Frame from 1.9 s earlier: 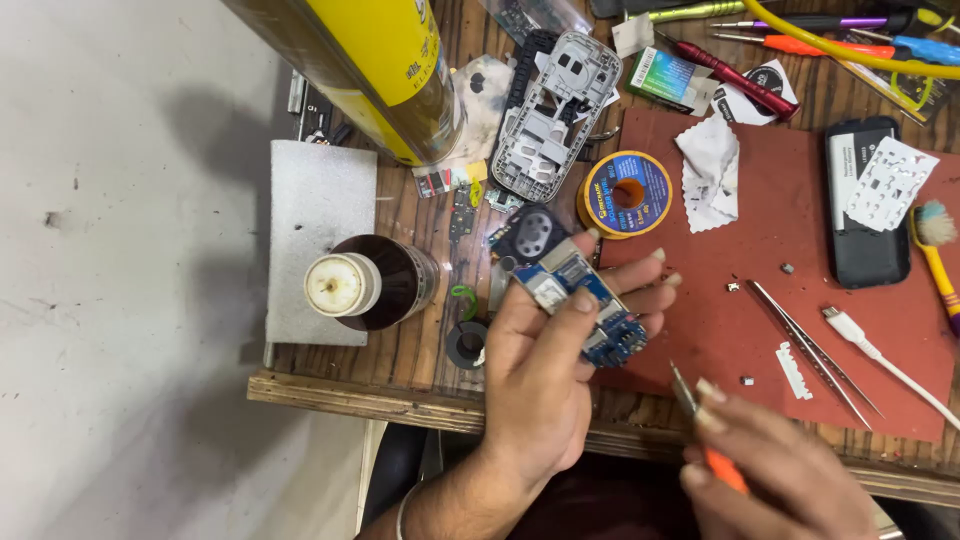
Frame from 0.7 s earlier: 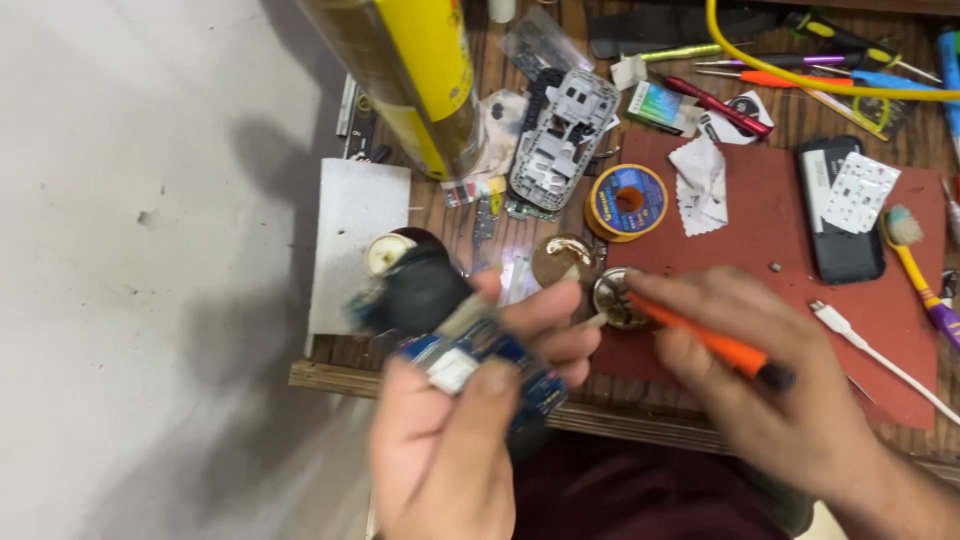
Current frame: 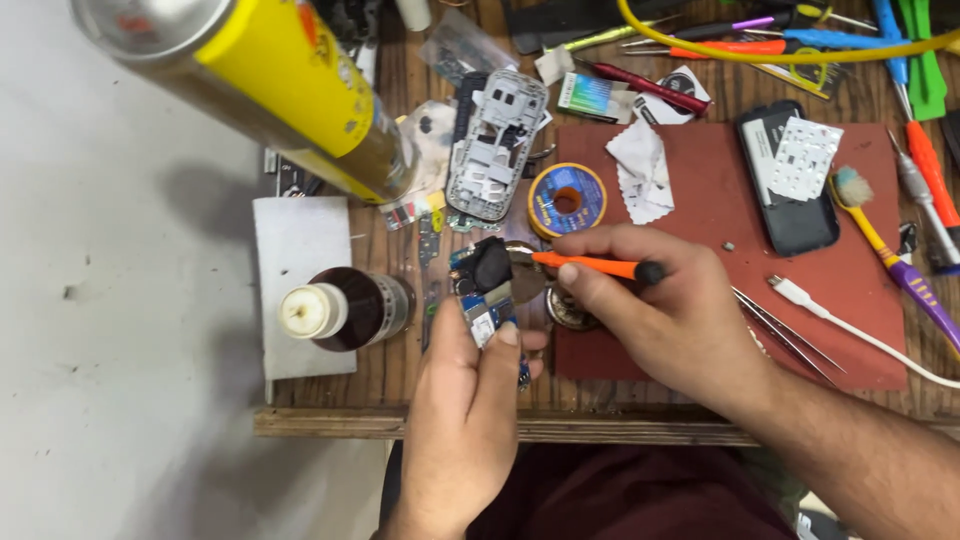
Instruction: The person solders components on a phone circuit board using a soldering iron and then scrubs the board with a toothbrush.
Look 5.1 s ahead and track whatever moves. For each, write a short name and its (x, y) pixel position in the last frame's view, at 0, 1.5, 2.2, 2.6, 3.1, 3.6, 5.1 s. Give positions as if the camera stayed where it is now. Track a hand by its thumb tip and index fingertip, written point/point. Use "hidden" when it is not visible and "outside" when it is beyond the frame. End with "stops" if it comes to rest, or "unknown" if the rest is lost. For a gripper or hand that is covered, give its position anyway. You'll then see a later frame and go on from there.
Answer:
blue phone circuit board: (487, 307) (491, 305) (491, 306) (492, 304) (491, 300) (537, 290) (541, 295)
orange-handled pick with black cap: (588, 264) (597, 255) (604, 258) (595, 260) (670, 251) (757, 395) (691, 452)
left hand: (505, 330)/(513, 304) (507, 320)/(516, 303) (507, 322)/(517, 295) (506, 323)/(516, 301) (505, 325)/(508, 285) (553, 304)/(553, 250) (557, 310)/(555, 250)
right hand: (572, 274)/(559, 252) (584, 263)/(567, 250) (587, 265)/(570, 253) (582, 268)/(566, 250) (653, 264)/(639, 238) (723, 404)/(738, 378) (652, 450)/(665, 427)

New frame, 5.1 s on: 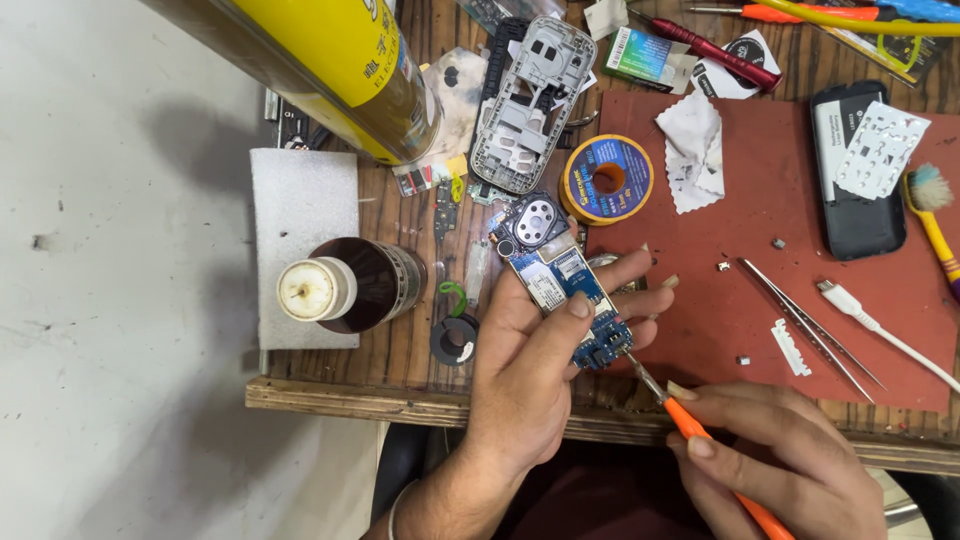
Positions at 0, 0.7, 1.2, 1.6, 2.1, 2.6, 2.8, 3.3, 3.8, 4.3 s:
orange-handled pick with black cap: (714, 457) (700, 459) (686, 458) (681, 458) (699, 455) (689, 451) (683, 451) (677, 454) (681, 455) (709, 456)
right hand: (669, 450)/(689, 431) (647, 460)/(674, 441) (645, 447)/(661, 445) (640, 452)/(646, 449) (663, 472)/(681, 443) (652, 464)/(674, 430) (647, 453)/(665, 438) (646, 461)/(657, 463) (639, 451)/(658, 456) (673, 481)/(720, 440)

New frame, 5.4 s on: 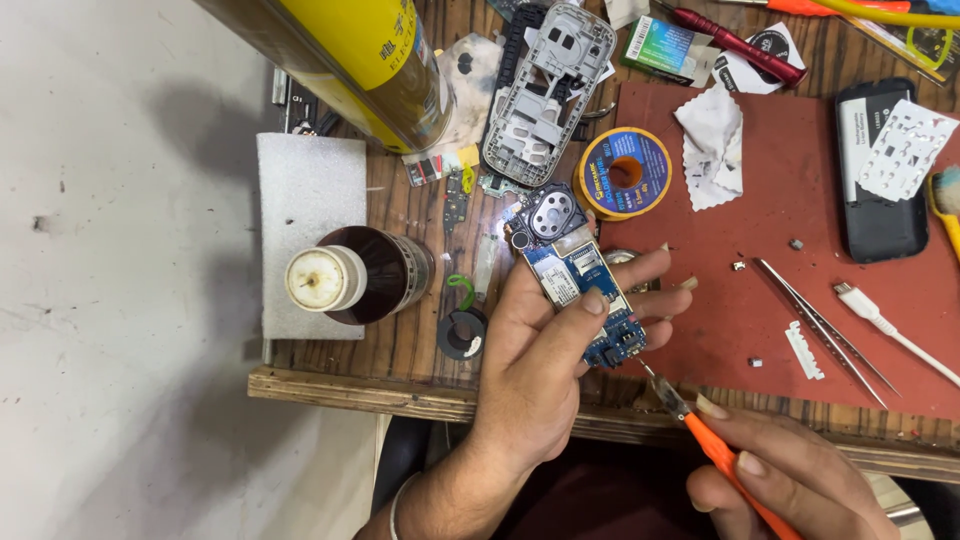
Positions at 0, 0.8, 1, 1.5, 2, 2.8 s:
right hand: (698, 486)/(741, 446) (687, 476)/(731, 437) (680, 481)/(729, 444) (674, 475)/(704, 449) (675, 466)/(702, 446) (668, 458)/(697, 454)

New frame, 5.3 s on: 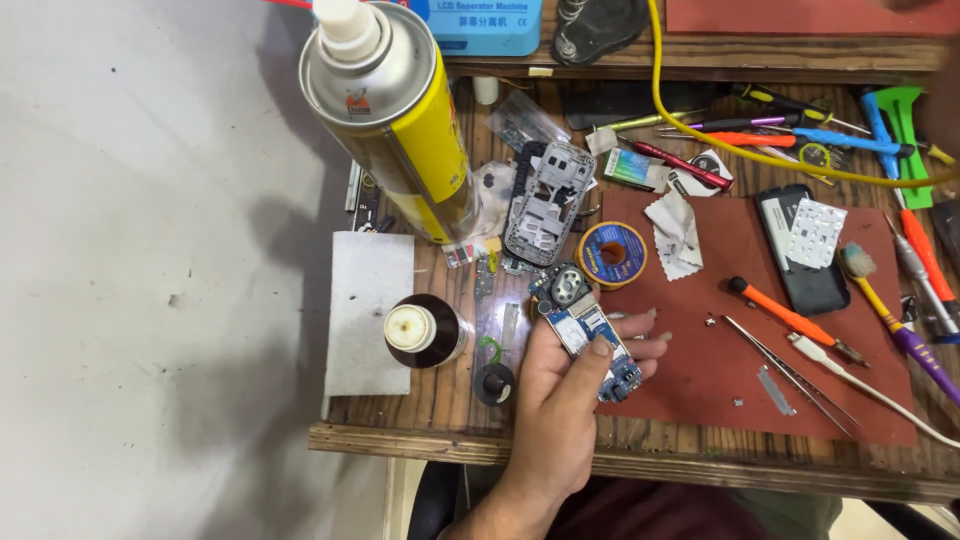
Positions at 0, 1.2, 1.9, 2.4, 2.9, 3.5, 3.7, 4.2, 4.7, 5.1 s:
blue phone circuit board: (586, 330) (547, 329) (560, 324) stops
red and yellow soldering iron: hidden (842, 408) (819, 476) (817, 506) (817, 523) (816, 525) (818, 529) stops
left hand: (599, 339)/(601, 293) (562, 338)/(555, 289) (574, 329)/(568, 284) (572, 330)/(565, 288) (576, 330)/(567, 287) (575, 334)/(568, 290) (576, 334)/(570, 291) stops
right hand: outside (908, 437)/(896, 406) (866, 519)/(871, 457) (862, 491)/(815, 485) (860, 516)/(830, 506) (861, 508)/(830, 512) (866, 512)/(830, 516) (866, 517)/(831, 519) (869, 523)/(835, 523) (861, 517)/(829, 516)

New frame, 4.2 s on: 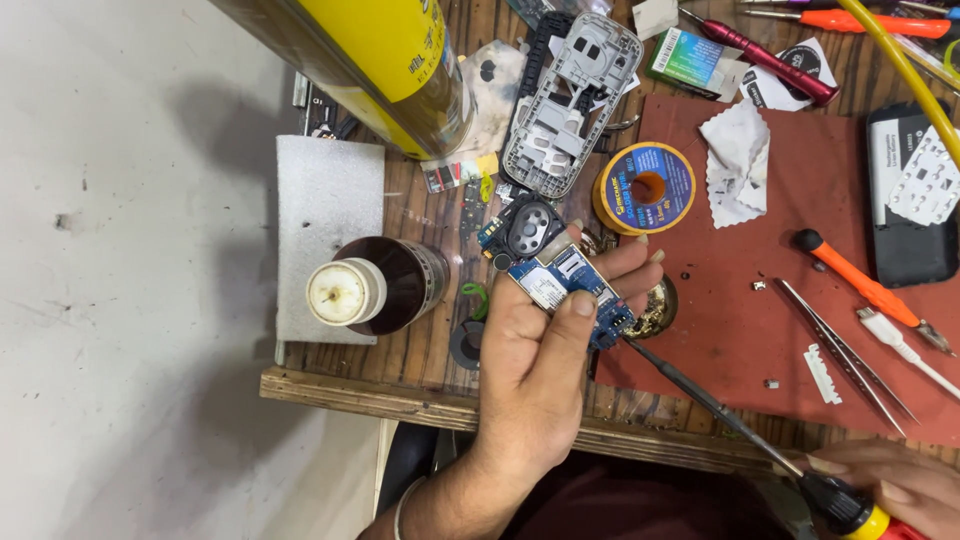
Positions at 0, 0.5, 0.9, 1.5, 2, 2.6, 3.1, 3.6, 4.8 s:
red and yellow soldering iron: (813, 483) (817, 490) (812, 485) (810, 484) (813, 487) (811, 486) (828, 497) (824, 486) (816, 487)

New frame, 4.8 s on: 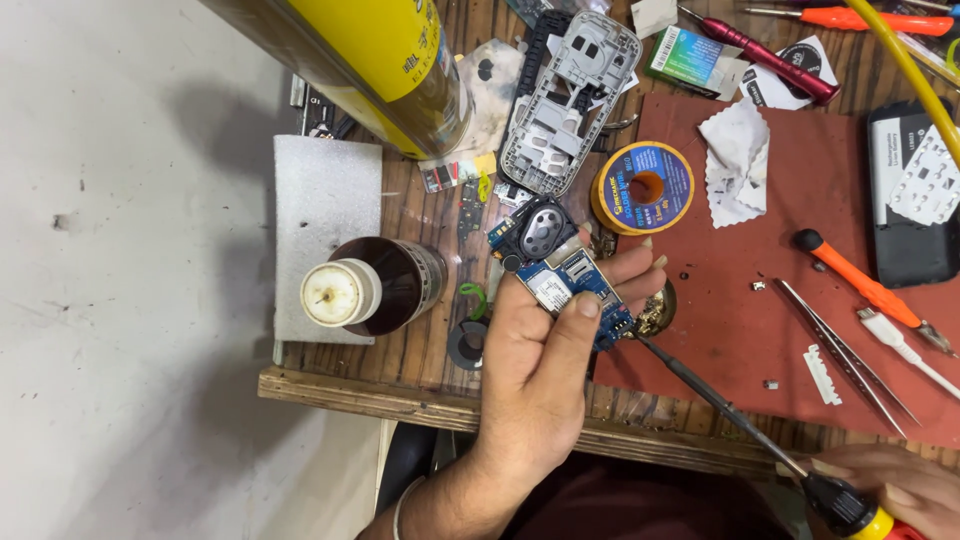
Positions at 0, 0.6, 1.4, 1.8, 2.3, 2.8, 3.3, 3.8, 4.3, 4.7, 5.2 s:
right hand: (883, 491)/(842, 475) (870, 482)/(832, 473) (856, 481)/(816, 484) (859, 484)/(821, 489) (885, 494)/(838, 491) (863, 482)/(820, 482) (859, 484)/(821, 482) (866, 482)/(824, 480) (876, 483)/(831, 480) (871, 486)/(828, 481) (879, 491)/(836, 481)

